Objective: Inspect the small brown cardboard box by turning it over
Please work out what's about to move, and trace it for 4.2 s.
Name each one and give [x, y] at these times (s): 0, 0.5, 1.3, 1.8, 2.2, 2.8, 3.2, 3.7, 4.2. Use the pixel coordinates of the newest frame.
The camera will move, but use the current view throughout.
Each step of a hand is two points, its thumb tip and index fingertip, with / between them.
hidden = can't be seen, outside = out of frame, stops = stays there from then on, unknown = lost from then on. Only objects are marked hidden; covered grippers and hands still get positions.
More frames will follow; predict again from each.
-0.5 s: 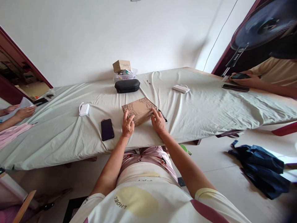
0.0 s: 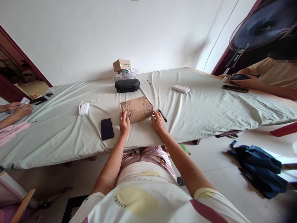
left hand: [127, 118]/[126, 112] [131, 120]/[124, 116] [136, 119]/[121, 112] [126, 116]/[122, 112] [126, 119]/[124, 116] [133, 120]/[122, 113] [137, 121]/[122, 112] [132, 117]/[121, 112] [125, 116]/[124, 115]
right hand: [153, 116]/[152, 110] [149, 119]/[152, 112] [151, 115]/[154, 108] [153, 115]/[152, 110] [150, 118]/[151, 109] [145, 119]/[152, 108] [143, 119]/[155, 107] [152, 115]/[153, 109] [154, 114]/[153, 112]

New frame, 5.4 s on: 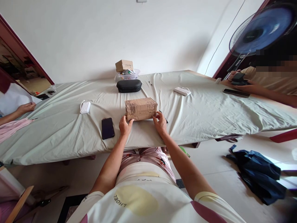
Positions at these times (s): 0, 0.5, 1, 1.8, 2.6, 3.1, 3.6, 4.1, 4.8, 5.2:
brown cardboard box with dark floral print: [141, 109] [143, 109] [142, 107] [142, 107] [140, 107] [134, 110] [137, 107] [138, 107] [142, 107] [139, 108]
left hand: [132, 119]/[127, 116] [133, 119]/[128, 114] [132, 117]/[131, 111] [129, 121]/[129, 121] [127, 117]/[126, 117] [134, 119]/[127, 111] [138, 121]/[137, 115] [136, 122]/[136, 115] [133, 119]/[131, 118] [133, 121]/[133, 124]
right hand: [153, 117]/[156, 112] [157, 115]/[159, 111] [152, 113]/[153, 106] [154, 115]/[155, 109] [156, 114]/[156, 111] [145, 124]/[142, 118] [140, 125]/[137, 119] [150, 119]/[152, 110] [151, 117]/[150, 116] [146, 121]/[147, 115]

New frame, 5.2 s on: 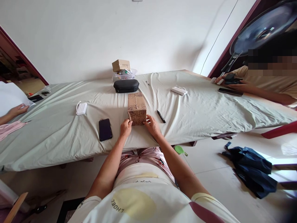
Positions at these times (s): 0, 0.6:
left hand: [131, 121]/[130, 124] [134, 120]/[125, 113]
right hand: [144, 122]/[144, 116] [151, 118]/[148, 114]

